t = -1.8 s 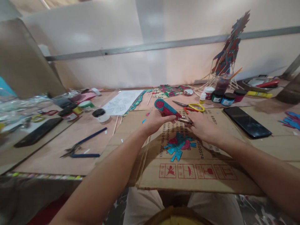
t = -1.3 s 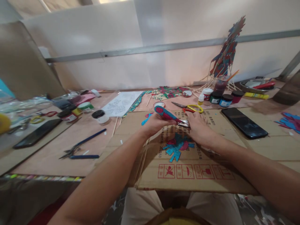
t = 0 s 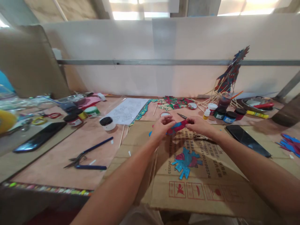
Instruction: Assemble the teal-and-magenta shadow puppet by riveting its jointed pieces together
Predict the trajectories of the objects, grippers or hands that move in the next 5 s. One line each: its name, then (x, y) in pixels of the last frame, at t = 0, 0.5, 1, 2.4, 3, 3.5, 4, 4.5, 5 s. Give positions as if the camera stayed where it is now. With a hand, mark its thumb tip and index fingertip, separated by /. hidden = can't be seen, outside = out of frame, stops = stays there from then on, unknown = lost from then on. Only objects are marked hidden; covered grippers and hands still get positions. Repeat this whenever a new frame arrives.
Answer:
small round lid holding rivets: (193, 106) hidden hidden (185, 110) (185, 110) (185, 109) (186, 110) stops
left hand: (178, 123)/(175, 119) (174, 123)/(170, 125) (172, 122)/(168, 124) (174, 122)/(171, 121) (176, 122)/(173, 122) (176, 123)/(173, 123) (176, 123)/(174, 122) (177, 123)/(175, 122) (180, 125)/(178, 124)

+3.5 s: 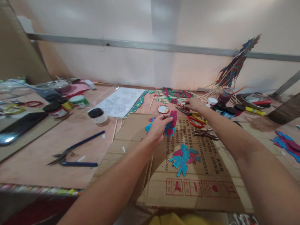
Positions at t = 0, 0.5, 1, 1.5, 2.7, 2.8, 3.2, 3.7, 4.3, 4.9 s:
teal-and-magenta puppet limb piece: (172, 123) (173, 124) (172, 123) (175, 123) (183, 131) (183, 131) (184, 132) (198, 126) (196, 125) (205, 117)
teal-and-magenta puppet body piece: (184, 159) (184, 159) (184, 159) (184, 159) (184, 159) (184, 159) (184, 159) (184, 159) (190, 159) (187, 152)
left hand: (175, 119)/(172, 118) (175, 118)/(172, 117) (176, 118)/(174, 117) (179, 120)/(177, 119) (186, 131)/(190, 128) (186, 131)/(190, 129) (189, 132)/(192, 130) (185, 146)/(180, 142) (190, 165)/(183, 151) (190, 156)/(179, 147)
right hand: (184, 107)/(186, 107) (183, 107)/(184, 105) (185, 102)/(185, 102) (186, 116)/(189, 117) (191, 126)/(193, 129) (191, 125)/(194, 129) (192, 125)/(193, 129) (204, 116)/(208, 120) (204, 116)/(206, 118) (214, 108)/(217, 111)

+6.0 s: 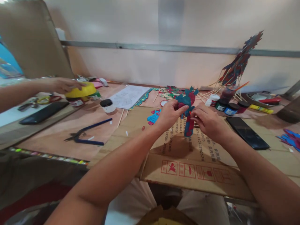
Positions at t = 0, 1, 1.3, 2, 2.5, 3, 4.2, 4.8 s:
teal-and-magenta puppet limb piece: (189, 124) (191, 124) (190, 121) (191, 130) (191, 131) (192, 133) (173, 118) (162, 105)
teal-and-magenta puppet body piece: (186, 100) (191, 100) (190, 101) (187, 102) (187, 102) (187, 104) (170, 96) (155, 84)
silver metal riveting pliers: hidden hidden hidden hidden hidden hidden (201, 125) (192, 128)
left hand: (189, 107)/(180, 112) (191, 106)/(184, 115) (192, 107)/(184, 115) (189, 112)/(184, 114) (188, 117)/(186, 113) (188, 119)/(184, 113) (174, 107)/(172, 106) (161, 96)/(157, 95)
right hand: (192, 117)/(192, 121) (193, 116)/(192, 119) (194, 115)/(194, 116) (186, 117)/(186, 118) (186, 117)/(186, 117) (185, 118)/(186, 119) (204, 125)/(203, 122) (196, 134)/(200, 135)

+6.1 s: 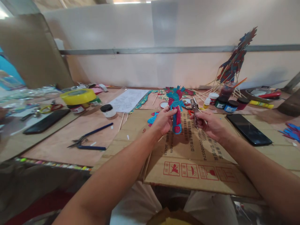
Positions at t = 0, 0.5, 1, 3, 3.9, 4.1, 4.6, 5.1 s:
silver metal riveting pliers: (195, 112) (198, 112) (200, 111) (188, 116) (191, 113) stops
left hand: (179, 110)/(176, 108) (184, 112)/(181, 110) (185, 113)/(182, 110) unknown
right hand: (192, 117)/(194, 118) (190, 114)/(191, 117) (191, 112)/(192, 116) (189, 118)/(191, 126) (193, 117)/(190, 119) (193, 118)/(189, 118) (193, 118)/(193, 122) (192, 119)/(192, 121)

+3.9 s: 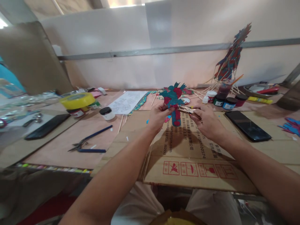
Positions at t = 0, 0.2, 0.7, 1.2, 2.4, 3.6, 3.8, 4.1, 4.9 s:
teal-and-magenta puppet limb piece: (176, 116) (176, 117) (177, 119) (175, 119) (174, 117) (176, 121) (175, 123) (175, 124) (180, 115)
teal-and-magenta puppet body piece: (173, 96) (173, 94) (174, 94) (175, 96) (174, 104) (178, 96) (178, 98) (179, 100) (169, 110)
left hand: (177, 109)/(174, 107) (177, 110)/(174, 107) (177, 110)/(174, 108) (177, 112)/(174, 109) (178, 112)/(173, 108) (179, 113)/(174, 112) (181, 114)/(175, 113) (182, 114)/(178, 112) (178, 111)/(171, 109)
right hand: (191, 116)/(189, 117) (191, 116)/(188, 117) (192, 117)/(191, 120) (191, 117)/(190, 120) (192, 116)/(189, 117) (195, 123)/(191, 126) (193, 124)/(191, 127) (192, 122)/(195, 127) (196, 115)/(196, 117)

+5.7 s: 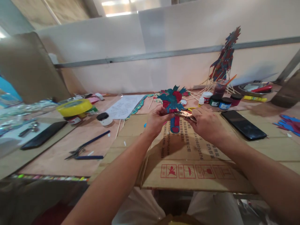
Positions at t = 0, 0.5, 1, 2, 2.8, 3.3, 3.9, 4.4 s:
teal-and-magenta puppet body piece: (172, 99) (173, 98) (168, 103) (168, 106) (171, 100) (174, 97) (172, 99) (173, 101)
right hand: (186, 118)/(189, 117) (186, 118)/(189, 119) (188, 117)/(187, 118) (190, 117)/(192, 117) (191, 117)/(191, 116) (187, 119)/(191, 118) (190, 118)/(187, 116) (188, 126)/(181, 115)

